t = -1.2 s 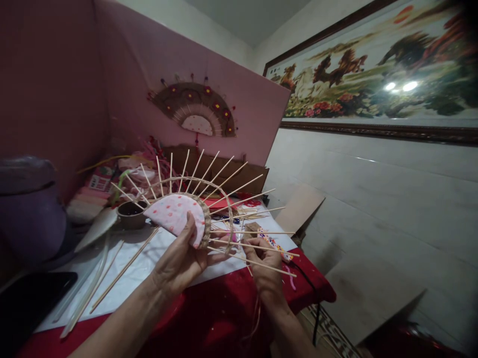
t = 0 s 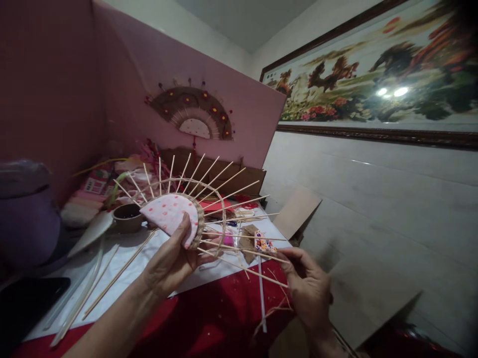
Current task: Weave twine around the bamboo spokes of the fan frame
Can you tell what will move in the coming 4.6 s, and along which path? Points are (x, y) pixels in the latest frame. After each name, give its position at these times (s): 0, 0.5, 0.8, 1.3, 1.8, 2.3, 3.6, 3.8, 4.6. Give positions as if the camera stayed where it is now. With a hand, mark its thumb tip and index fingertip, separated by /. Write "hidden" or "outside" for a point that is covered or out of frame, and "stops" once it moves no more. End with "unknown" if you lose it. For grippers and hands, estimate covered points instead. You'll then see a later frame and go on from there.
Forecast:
bamboo-spoke fan frame with pink dotted center: (187, 209) (194, 212) (200, 213) (197, 213) stops
jute twine strand: (275, 259) (235, 254) (239, 245) (237, 249) (241, 265) (242, 266) (235, 258) (236, 258) (236, 251)
left hand: (195, 219)/(210, 224) (199, 222)/(217, 232) (202, 224)/(224, 237) (208, 231)/(224, 238) (206, 229)/(217, 233) (208, 229)/(222, 236) (210, 233)/(223, 242) (210, 234)/(225, 243) (213, 242)/(227, 249)
right hand: (278, 256)/(278, 253) (235, 247)/(231, 247) (234, 239)/(228, 240) (231, 239)/(226, 235) (244, 256)/(231, 239) (242, 253)/(237, 234) (244, 253)/(240, 251) (237, 252)/(233, 251) (233, 255)/(231, 256)

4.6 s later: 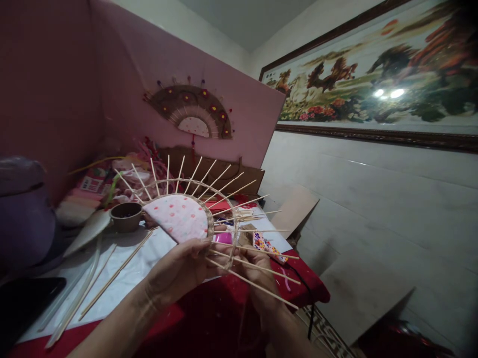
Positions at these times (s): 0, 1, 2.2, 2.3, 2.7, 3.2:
bamboo-spoke fan frame with pink dotted center: (194, 212) (196, 209) (203, 215) stops
jute twine strand: (235, 251) (271, 238) (242, 242) (242, 241) (245, 236) (270, 232)
left hand: (212, 242)/(226, 249) (209, 253)/(223, 254) (214, 260)/(230, 261) (215, 260)/(230, 258) (211, 260)/(231, 256) (204, 254)/(223, 254)
right hand: (232, 254)/(230, 256) (281, 235)/(285, 230) (227, 237)/(229, 237) (228, 237)/(229, 237) (241, 231)/(242, 235) (277, 232)/(274, 231)

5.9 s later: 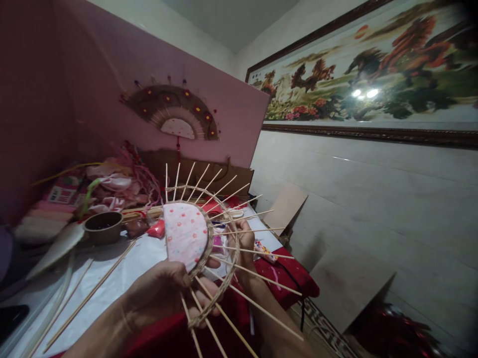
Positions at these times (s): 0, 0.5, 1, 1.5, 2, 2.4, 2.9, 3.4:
bamboo-spoke fan frame with pink dotted center: (201, 233) (193, 224) (180, 217) (182, 218) (184, 221) (189, 224) (182, 206) (176, 198)
jute twine strand: hidden (232, 244) (221, 257) (222, 254) (220, 252) (220, 252) (225, 260) (223, 261)
left hand: (187, 285)/(217, 266) (186, 277)/(205, 278) (184, 264)/(199, 251) (184, 270)/(203, 252) (181, 265)/(201, 246) (175, 273)/(198, 256) (179, 282)/(202, 253) (180, 277)/(195, 265)

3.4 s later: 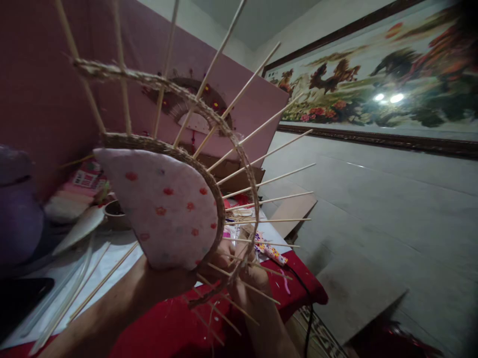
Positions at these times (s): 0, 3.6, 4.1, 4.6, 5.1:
bamboo-spoke fan frame with pink dotted center: (198, 189) hidden (102, 250) (171, 224) (216, 201)
jute twine strand: (239, 257) hidden (75, 298) (194, 242) (264, 233)

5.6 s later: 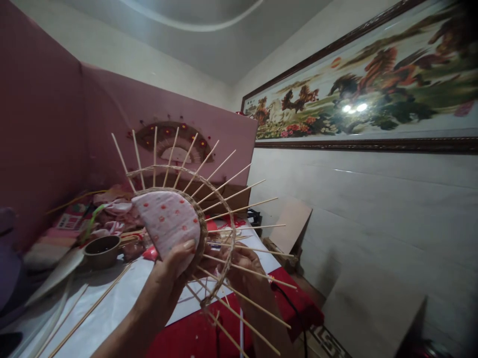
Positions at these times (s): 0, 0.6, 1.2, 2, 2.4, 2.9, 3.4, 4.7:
bamboo-spoke fan frame with pink dotted center: (188, 217) (181, 223) (171, 229) (176, 230) (176, 233) (178, 234) (176, 225) (174, 222)
jute twine strand: (226, 257) (215, 248) (201, 254) (223, 244) (223, 245) (222, 244) (220, 247) (218, 255)
left hand: (197, 244)/(206, 241) (183, 247)/(193, 246) (174, 248)/(186, 248) (178, 255)/(185, 254) (178, 256)/(184, 257) (178, 255)/(183, 261) (178, 256)/(183, 260) (178, 262)/(181, 262)
right hand: (231, 255)/(229, 253) (212, 249)/(211, 238) (202, 246)/(204, 247) (226, 237)/(229, 240) (226, 237)/(229, 239) (224, 236)/(227, 239) (221, 239)/(224, 239) (216, 242)/(221, 243)

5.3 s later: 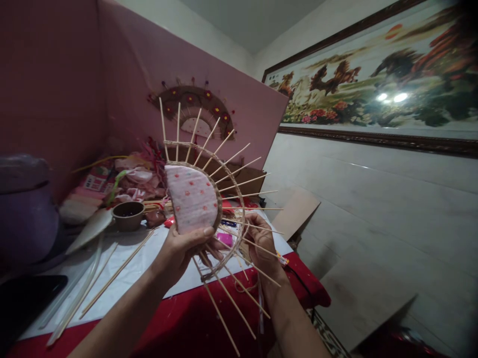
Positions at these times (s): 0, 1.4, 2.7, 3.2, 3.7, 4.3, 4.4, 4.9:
bamboo-spoke fan frame with pink dotted center: (210, 197) (210, 209) (213, 205) stops
jute twine strand: (244, 231) (243, 229) (245, 222) (250, 221) (245, 225) (259, 222) (263, 223) (265, 223)
left hand: (213, 231)/(216, 231) (208, 228)/(218, 232) (212, 238)/(221, 240) (211, 236)/(216, 238) (211, 237)/(217, 240) (203, 237)/(212, 248) stops
right hand: (244, 222)/(247, 222) (245, 220)/(247, 221) (249, 217)/(248, 219) (255, 215)/(252, 217) (246, 220)/(243, 223) (263, 220)/(259, 219) (268, 221)/(265, 220) (274, 224)/(270, 224)

